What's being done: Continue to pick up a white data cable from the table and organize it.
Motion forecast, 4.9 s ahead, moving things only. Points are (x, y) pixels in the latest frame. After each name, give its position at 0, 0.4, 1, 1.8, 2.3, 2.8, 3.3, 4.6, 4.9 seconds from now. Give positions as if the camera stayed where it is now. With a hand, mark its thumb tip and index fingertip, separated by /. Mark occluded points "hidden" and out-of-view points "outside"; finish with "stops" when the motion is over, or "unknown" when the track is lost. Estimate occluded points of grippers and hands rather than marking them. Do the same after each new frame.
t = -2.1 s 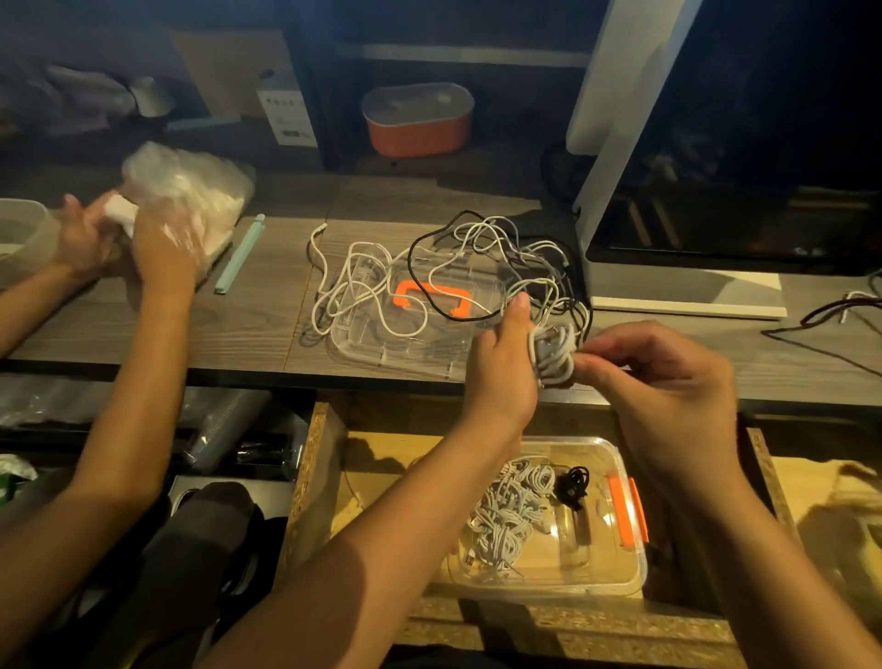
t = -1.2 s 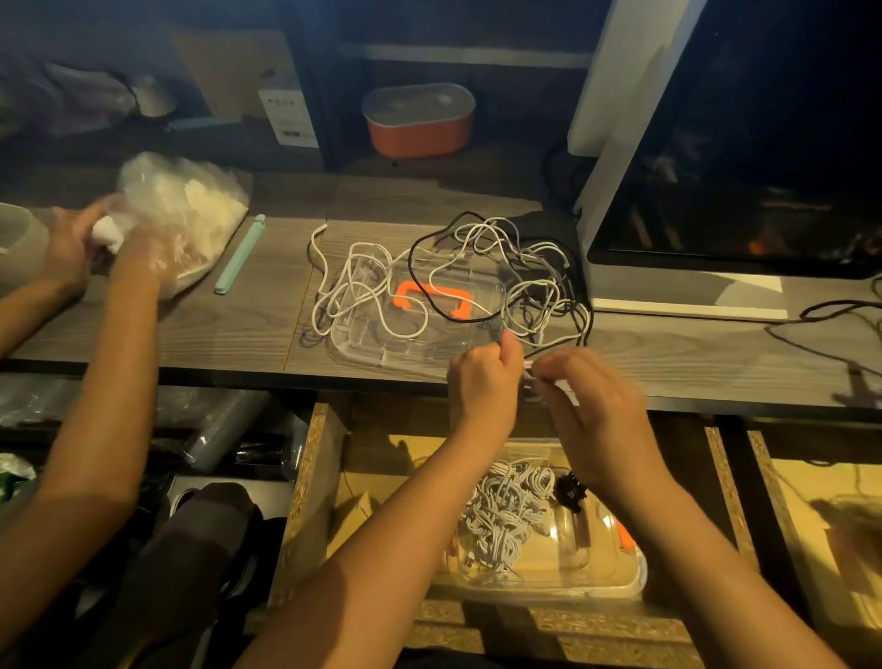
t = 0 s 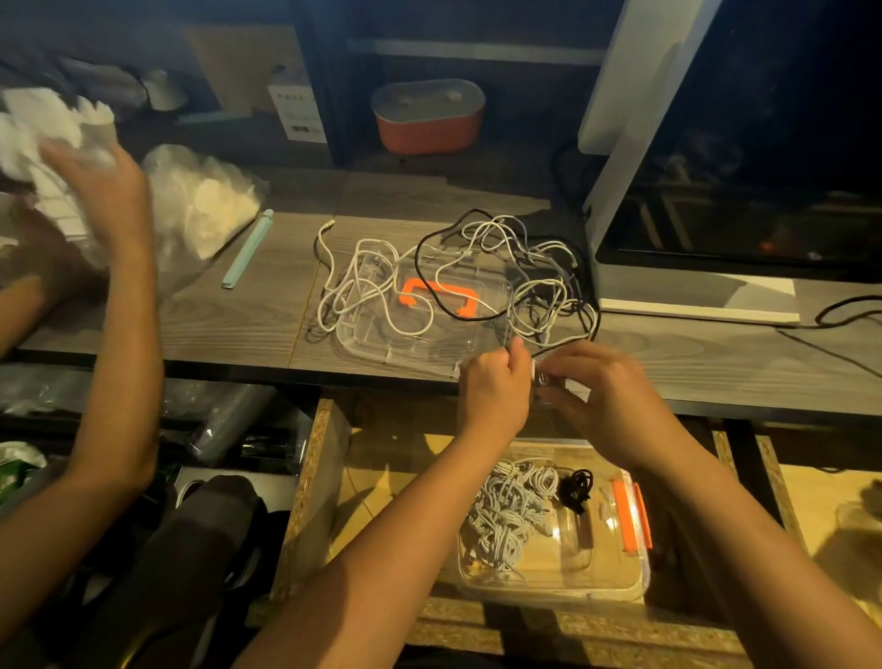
coiled white data cable: (540, 375) (554, 387) (555, 396) (529, 397) (520, 404) (539, 396) (531, 379) hidden hidden
left hand: (510, 332)/(522, 385) (524, 343)/(528, 385) (532, 345)/(540, 389) (495, 351)/(513, 383) (489, 360)/(515, 386) (512, 356)/(524, 389) (492, 336)/(508, 376) (524, 390)/(525, 376) (524, 378)/(538, 348)
right hand: (538, 389)/(528, 378) (556, 351)/(555, 368) (562, 358)/(559, 380) (531, 394)/(540, 380) (532, 413)/(522, 393) (543, 400)/(540, 409) (536, 383)/(523, 393) (572, 384)/(568, 356) (576, 409)/(566, 393)

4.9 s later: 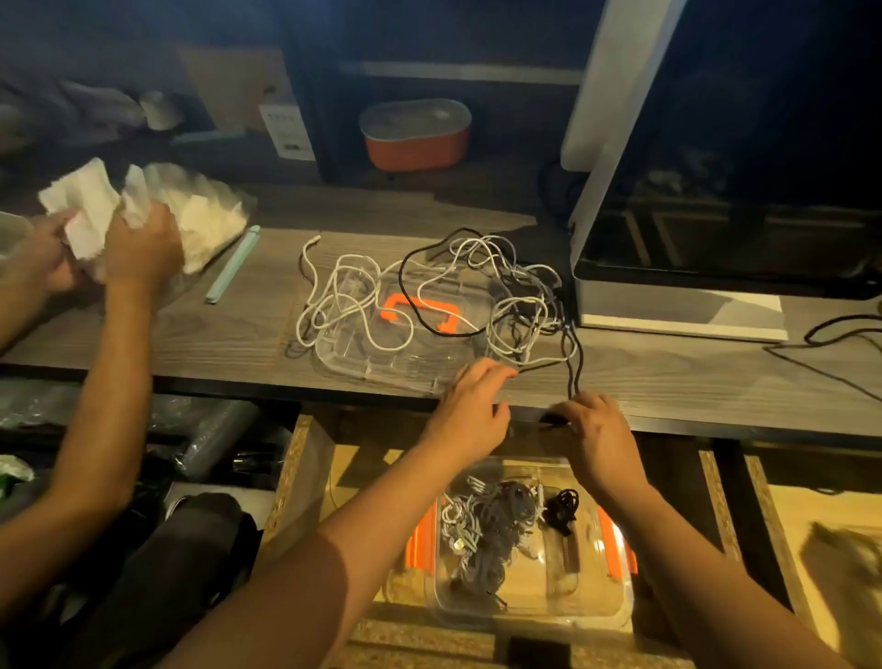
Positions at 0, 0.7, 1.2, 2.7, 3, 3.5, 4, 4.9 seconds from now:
black data cable: (471, 287) (486, 306) (562, 308) (601, 281) (602, 262) (587, 329) (618, 340) (592, 365)
left hand: (501, 395)/(515, 365) (564, 341)/(563, 322) (550, 300)/(549, 303) (510, 244)/(508, 250) (472, 225)/(486, 237) (544, 249)/(557, 239) (460, 291)/(469, 273) (528, 314)/(537, 301)
right hand: (556, 427)/(546, 410) (561, 302)/(558, 288) (616, 261)/(587, 255) (614, 211)/(611, 204) (625, 253)/(611, 256) (585, 279)/(580, 257) (655, 298)/(651, 289) (589, 297)/(580, 292)

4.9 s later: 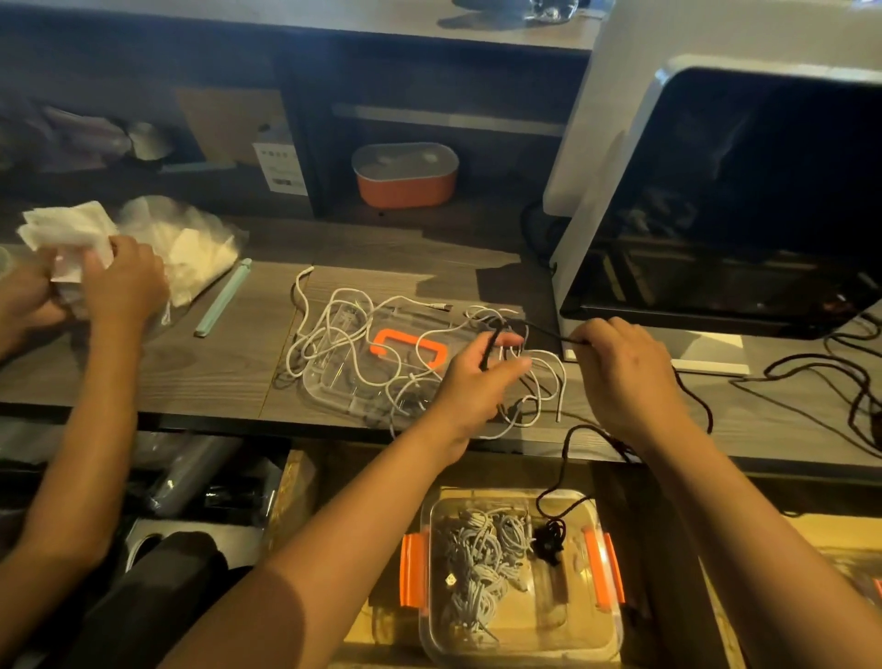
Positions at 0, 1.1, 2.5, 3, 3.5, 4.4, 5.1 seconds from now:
black data cable: (579, 400) (524, 439) (536, 537) (528, 501) (529, 418) (553, 415) (512, 377)
left hand: (523, 356)/(531, 344) (489, 347)/(487, 329) (516, 345)/(531, 308) (503, 400)/(487, 427) (516, 419)/(539, 378) (555, 425)/(528, 393) (516, 364)/(535, 333)
right hand: (578, 340)/(570, 335) (505, 436)/(502, 446) (491, 415)/(483, 436) (508, 451)/(502, 464) (551, 413)/(546, 430) (533, 413)/(532, 420) (518, 392)/(514, 438)

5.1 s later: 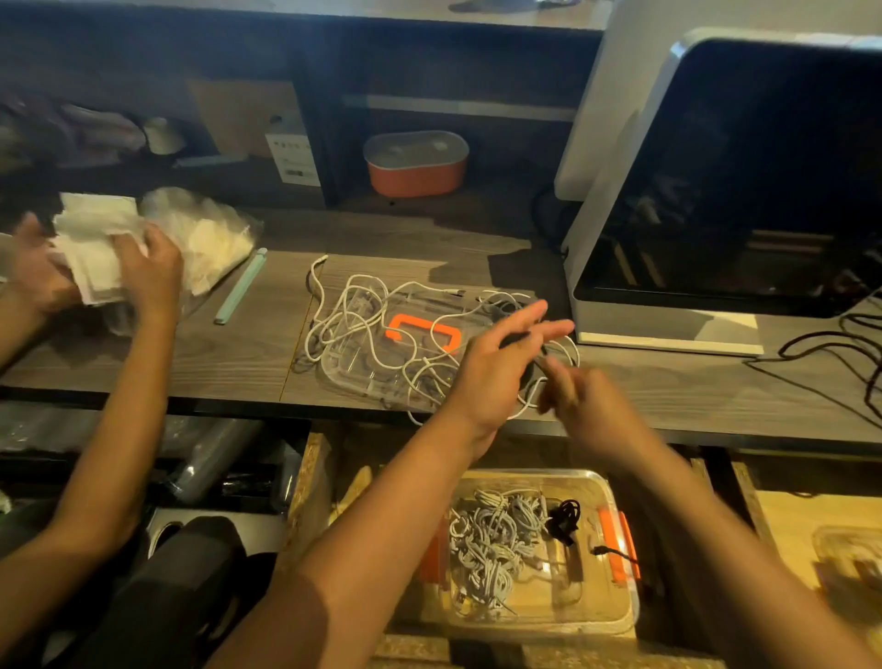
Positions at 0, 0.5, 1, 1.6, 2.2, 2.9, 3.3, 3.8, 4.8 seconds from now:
black data cable: (531, 352) (512, 405) (533, 393) (521, 362) (523, 402) (534, 422) (529, 453) (506, 395) (529, 405)
left hand: (534, 339)/(552, 309) (495, 292)/(493, 295) (535, 398)/(507, 355) (526, 347)/(546, 327) (518, 341)/(558, 378) (534, 371)/(526, 416) (539, 384)/(521, 443) (460, 354)/(474, 371) (507, 337)/(534, 379)
right hand: (537, 367)/(533, 410) (506, 412)/(516, 441) (555, 387)/(567, 395) (504, 411)/(496, 425) (497, 423)/(525, 393) (516, 408)/(517, 420) (565, 414)/(553, 421) (501, 429)/(491, 426) (522, 367)/(518, 376)

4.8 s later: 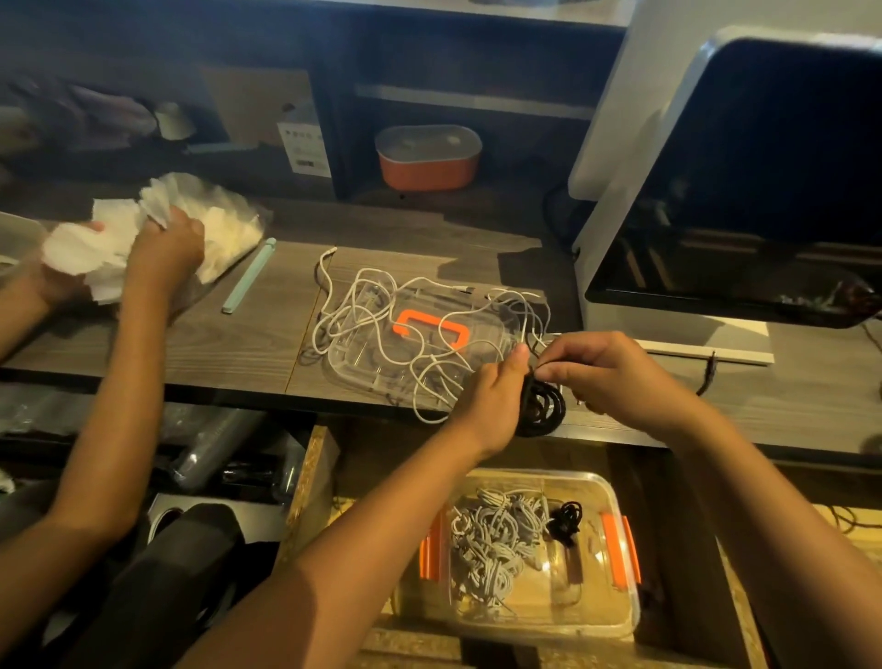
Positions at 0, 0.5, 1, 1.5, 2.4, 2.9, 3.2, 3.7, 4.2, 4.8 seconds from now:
black data cable: (539, 407) (516, 380) (488, 402) (517, 399) (499, 380) (509, 394) (498, 412) (503, 398) (500, 414) (500, 404)
left hand: (519, 337)/(545, 380) (468, 334)/(503, 360) (479, 344)/(476, 381) (501, 343)/(533, 366) (506, 365)/(547, 375) (487, 355)/(517, 367) (478, 374)/(502, 389) (455, 355)/(474, 373) (471, 368)/(486, 413) (471, 361)/(489, 399)
right hand: (533, 368)/(529, 377) (517, 384)/(494, 383) (486, 433)/(499, 446) (535, 362)/(527, 373) (535, 412)/(525, 389) (514, 402)/(510, 405) (511, 424)/(499, 426) (511, 414)/(485, 408) (503, 422)/(495, 405) (517, 385)/(512, 389)

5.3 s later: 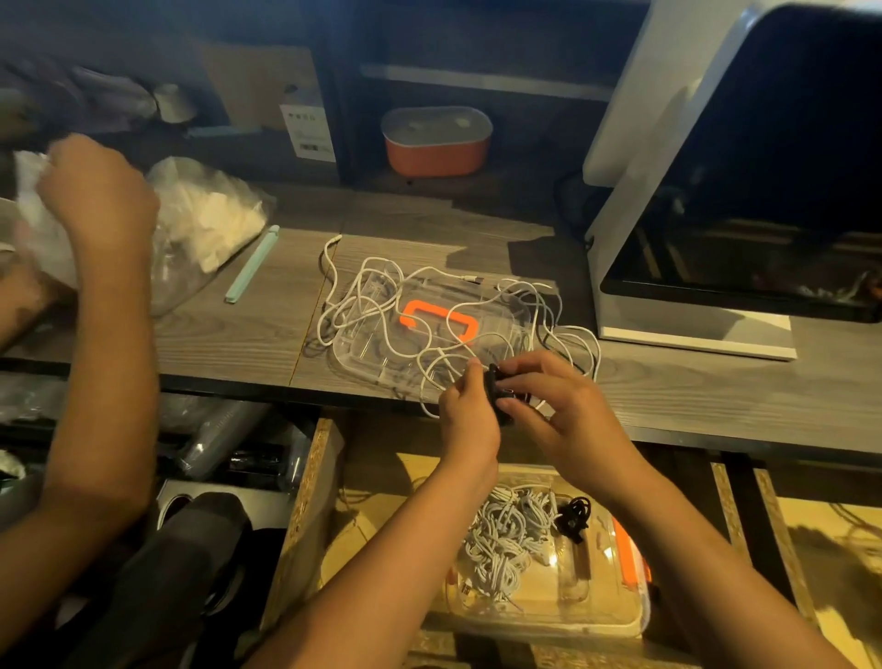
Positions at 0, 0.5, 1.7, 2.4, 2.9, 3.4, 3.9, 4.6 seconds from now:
black data cable: (496, 393) (523, 400) (526, 506) (537, 560) stops
loose white data cable: (555, 338) (555, 338) (555, 338) (555, 338) (561, 346) (585, 344) (629, 314) (649, 291)
left hand: (474, 355)/(490, 370) (497, 356)/(503, 381) (505, 469)/(512, 484) (510, 427)/(526, 410) (557, 375)/(544, 340) (535, 319)/(534, 319) (545, 304)/(550, 288) (541, 275)/(543, 271)
right hand: (499, 397)/(484, 381) (543, 365)/(531, 371) (549, 500)/(529, 485) (523, 451)/(516, 412) (570, 356)/(562, 354) (630, 306)/(636, 310) (684, 275)/(652, 267) (663, 255)/(643, 243)

